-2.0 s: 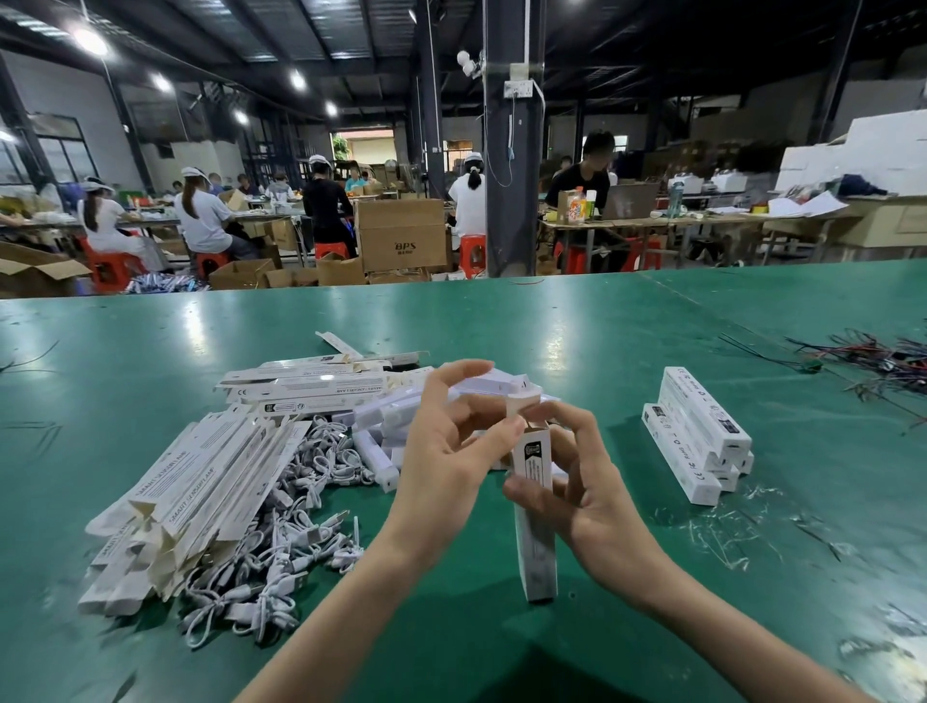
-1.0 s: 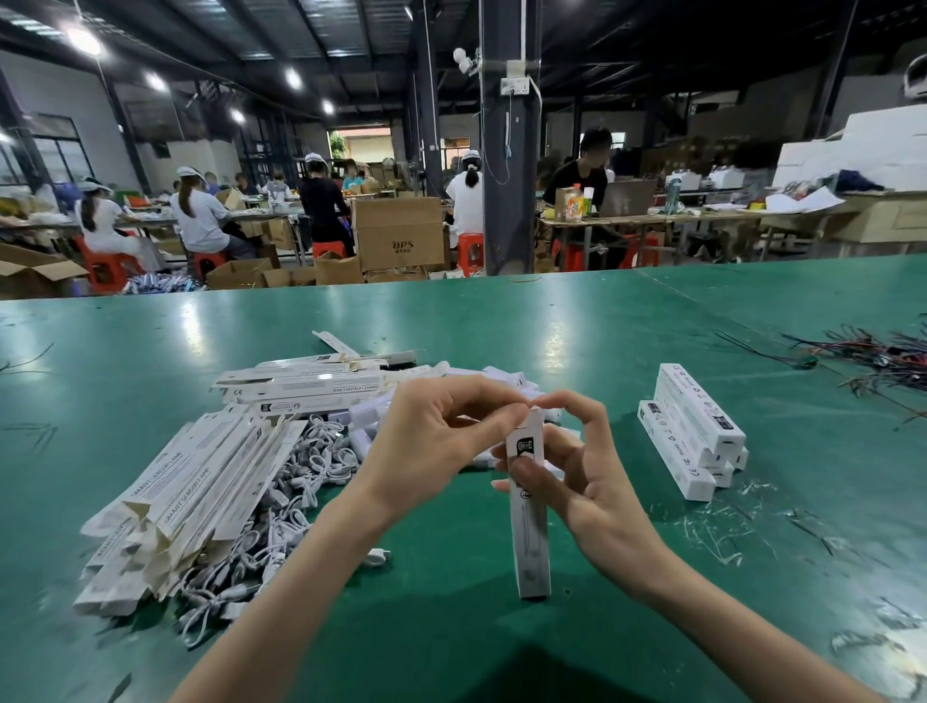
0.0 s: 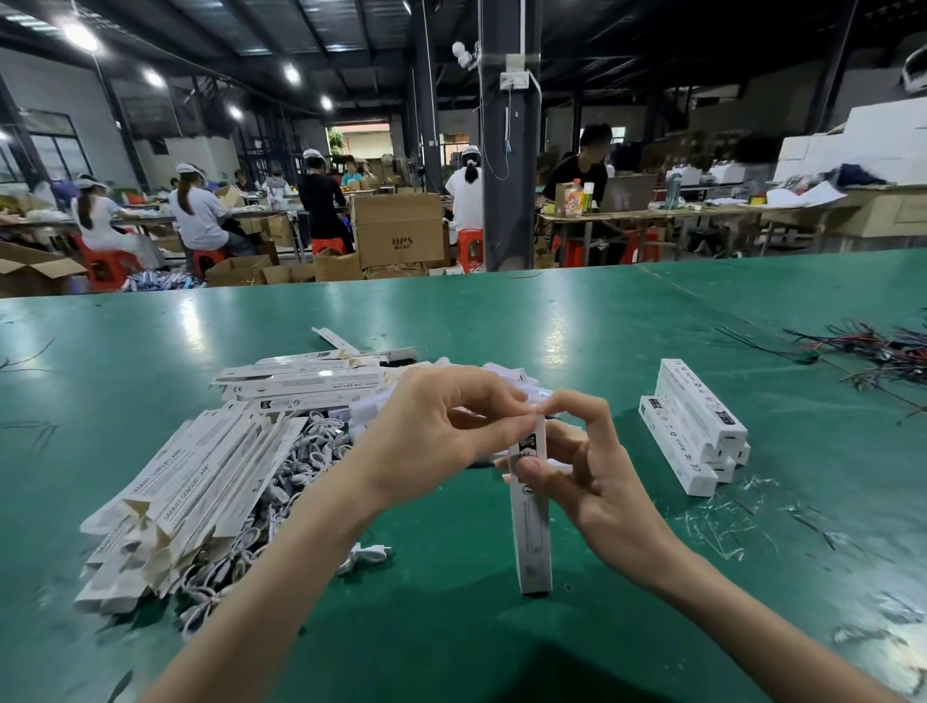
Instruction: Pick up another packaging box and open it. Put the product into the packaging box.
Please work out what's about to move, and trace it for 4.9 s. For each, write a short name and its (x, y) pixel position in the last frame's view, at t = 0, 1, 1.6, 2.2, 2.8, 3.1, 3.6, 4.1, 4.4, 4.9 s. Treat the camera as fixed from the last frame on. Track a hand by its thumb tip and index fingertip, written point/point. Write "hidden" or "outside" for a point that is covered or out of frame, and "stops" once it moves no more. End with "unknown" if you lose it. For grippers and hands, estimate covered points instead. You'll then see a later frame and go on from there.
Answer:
white packaging box: (532, 506) (654, 370) (710, 399) stops
white packaging box: hidden hidden hidden (222, 458) (417, 392) (492, 482) (492, 491) (475, 474) (499, 434) (538, 437)
left hand: (530, 422)/(526, 422) (417, 418)/(417, 393) (301, 458)/(282, 432) (256, 468)/(253, 428) (412, 385)/(412, 367) (485, 456)/(491, 430) (492, 478)/(519, 463) (477, 447)/(455, 400) (497, 448)/(479, 386) (505, 452)/(498, 384)
right hand: (520, 460)/(537, 416) (658, 399)/(641, 365) (664, 443)/(661, 432) (666, 446)/(676, 401) (546, 434)/(538, 418) (500, 479)/(466, 469) (481, 488)/(476, 473) (472, 484)/(489, 431) (510, 456)/(517, 377) (537, 441)/(538, 363)

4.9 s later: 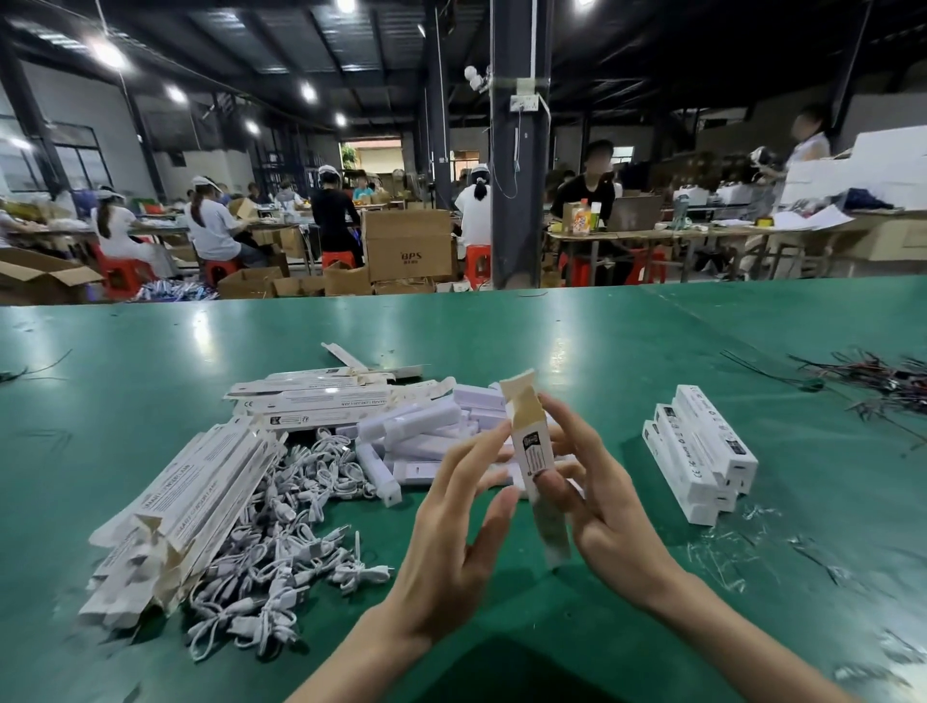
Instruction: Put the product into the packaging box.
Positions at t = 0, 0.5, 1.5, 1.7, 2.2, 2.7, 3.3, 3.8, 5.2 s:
white packaging box: (540, 467) (554, 491) (542, 489) (539, 490) (533, 498) (530, 495) (499, 461) (538, 466) (548, 490)
left hand: (508, 481)/(502, 414) (510, 478)/(519, 463) (500, 469)/(507, 455) (499, 469)/(506, 452) (502, 478)/(506, 463) (508, 480)/(518, 464) (411, 445)/(415, 439) (483, 493)/(494, 499) (426, 445)/(435, 440)
right hand: (539, 469)/(541, 395) (525, 492)/(513, 444) (514, 503)/(518, 460) (512, 505)/(508, 456) (506, 507)/(505, 454) (506, 499)/(503, 451) (524, 483)/(549, 423) (536, 482)/(552, 408) (540, 512)/(506, 480)

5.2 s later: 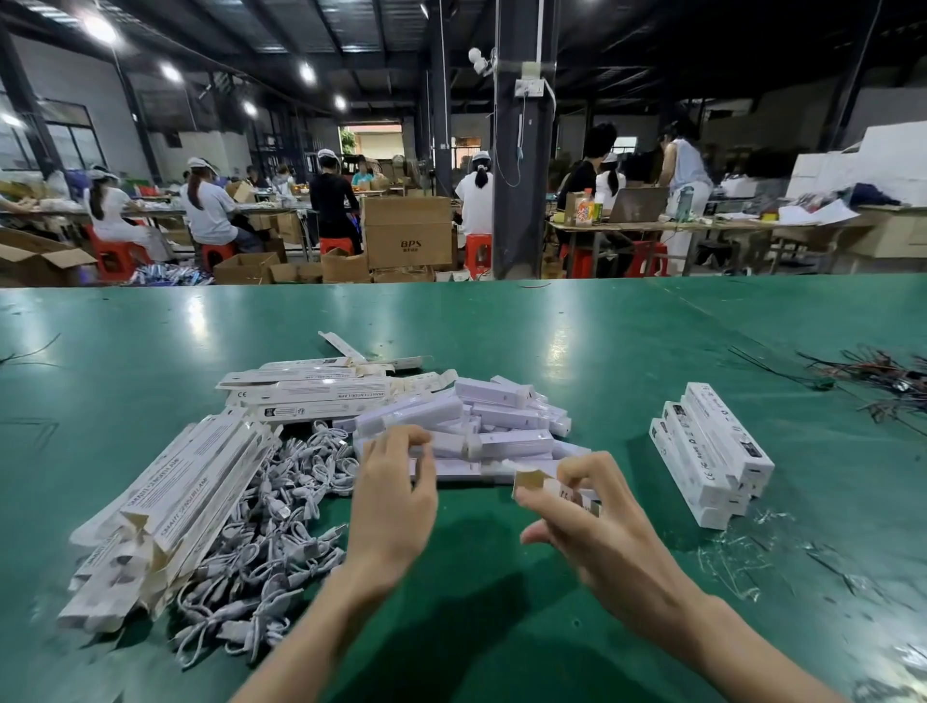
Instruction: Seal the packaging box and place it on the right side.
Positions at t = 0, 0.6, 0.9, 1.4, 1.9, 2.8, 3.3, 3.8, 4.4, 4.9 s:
white packaging box: (558, 493) (587, 478) (592, 473) (582, 483) (565, 496) (563, 497) (579, 488) (555, 498) stops
white stick light: (448, 470) (433, 460) (500, 446) (496, 463) (513, 481) hidden hidden hidden hidden hidden
coiled white USB cable: hidden hidden hidden hidden hidden hidden hidden hidden (414, 499) (476, 457)
left hand: (428, 442)/(438, 437) (413, 444)/(405, 427) (434, 436)/(432, 415) (433, 463)/(443, 433) (484, 473)/(498, 436) (533, 498)/(537, 477) (470, 465)/(471, 451) (354, 548)/(358, 536) (412, 482)/(412, 480) (460, 458)/(456, 437)
right hand: (548, 515)/(515, 483) (552, 490)/(578, 449) (557, 480)/(584, 444) (559, 485)/(571, 447) (538, 507)/(533, 471) (533, 507)/(540, 463) (548, 493)/(577, 452) (532, 505)/(576, 466) (529, 513)/(574, 475) (536, 504)/(583, 463)

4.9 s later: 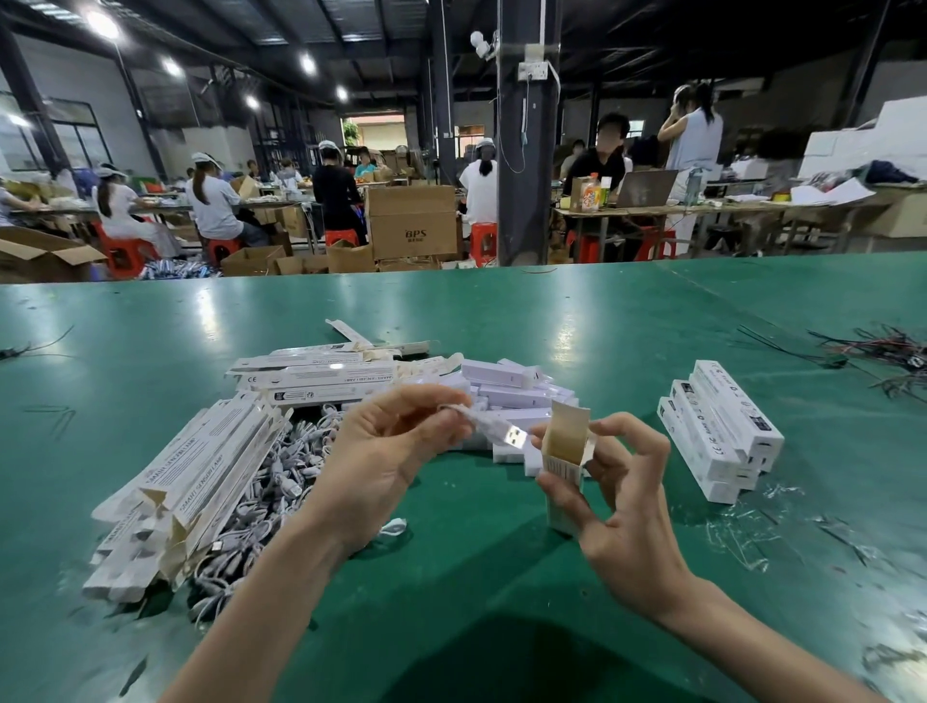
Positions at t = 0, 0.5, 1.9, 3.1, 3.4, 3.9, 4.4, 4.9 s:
coiled white USB cable: (484, 425) (504, 425) hidden (543, 429) (531, 425) hidden hidden hidden
left hand: (467, 424)/(463, 406) (496, 443)/(486, 401) (527, 482)/(518, 451) (534, 446)/(546, 429) (529, 435)/(536, 430) (526, 454)/(529, 429) (520, 458)/(539, 435) (536, 450)/(543, 433)
right hand: (544, 473)/(591, 429) (533, 473)/(580, 431) (514, 506)/(539, 447) (541, 464)/(552, 430) (528, 457)/(540, 427) (519, 481)/(531, 432) (527, 473)/(537, 444) (532, 475)/(548, 439)

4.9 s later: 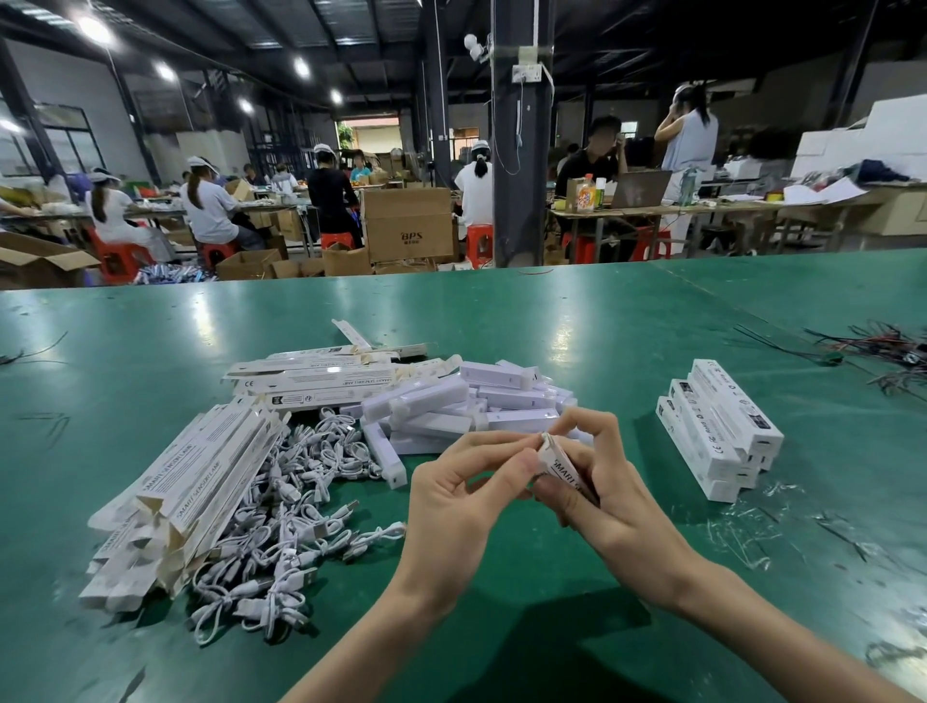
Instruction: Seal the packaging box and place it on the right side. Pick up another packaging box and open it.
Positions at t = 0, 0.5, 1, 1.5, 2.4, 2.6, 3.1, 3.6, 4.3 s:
white packaging box: (565, 468) (563, 470) (568, 472) (569, 471) (714, 385) (705, 390) (696, 389) (719, 402) (719, 402)
white packaging box: hidden hidden hidden hidden hidden hidden (228, 422) (290, 364) (276, 338)
left hand: (538, 452)/(545, 436) (527, 455)/(538, 444) (540, 458)/(544, 444) (542, 467)/(542, 453) (460, 465)/(474, 451) (453, 464)/(455, 454) (263, 450)/(254, 429) (261, 380)/(257, 380) (246, 358)/(255, 345)
right hand: (534, 478)/(551, 442) (530, 478)/(549, 442) (529, 481)/(549, 445) (525, 496)/(543, 439) (700, 401)/(682, 393) (690, 406)/(678, 411) (683, 406)/(692, 386) (584, 443)/(571, 426) (552, 507)/(535, 488)

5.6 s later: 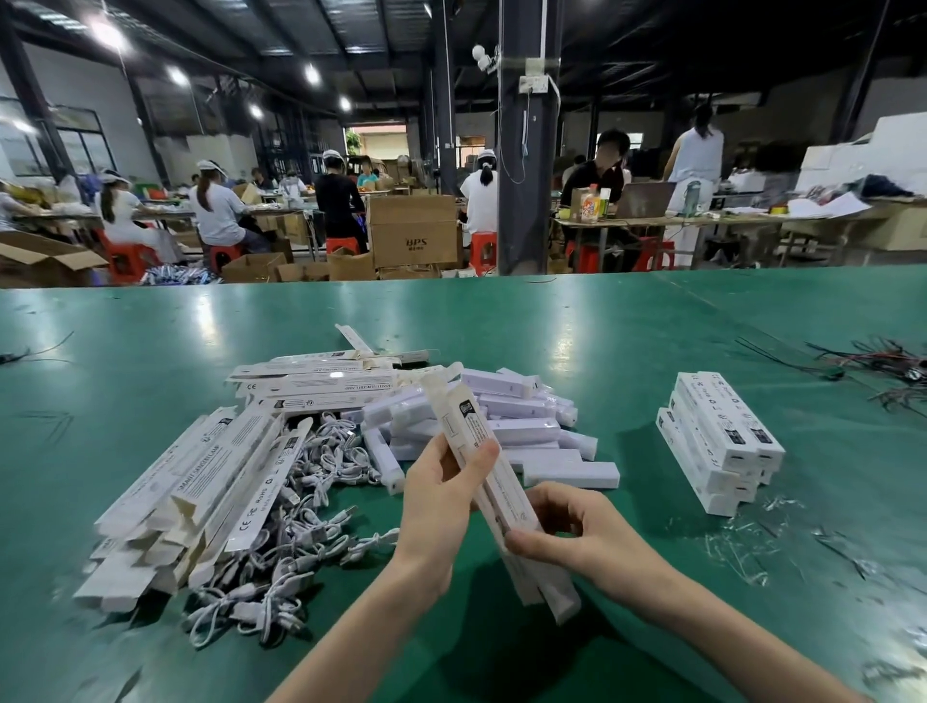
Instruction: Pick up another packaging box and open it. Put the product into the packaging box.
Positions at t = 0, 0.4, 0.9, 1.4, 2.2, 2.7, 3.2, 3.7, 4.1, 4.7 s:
white packaging box: (501, 493) (539, 530) (534, 556) (582, 560) (595, 514) (594, 514) (580, 502) (580, 481) (523, 436) (568, 466)
left hand: (495, 443)/(494, 430) (542, 467)/(518, 401) (524, 451)/(523, 436) (516, 437)/(526, 436) (533, 461)/(540, 438) (542, 456)/(544, 443) (535, 462)/(535, 470) (552, 488)/(551, 480) (466, 431)/(460, 414) (508, 486)/(526, 497)
right hand: (502, 539)/(504, 512) (536, 480)/(535, 404) (530, 506)/(521, 418) (538, 495)/(526, 427) (557, 493)/(561, 425) (557, 492)/(554, 431) (558, 502)/(544, 440) (574, 501)/(550, 431) (551, 481)/(575, 402) (553, 477)/(610, 375)

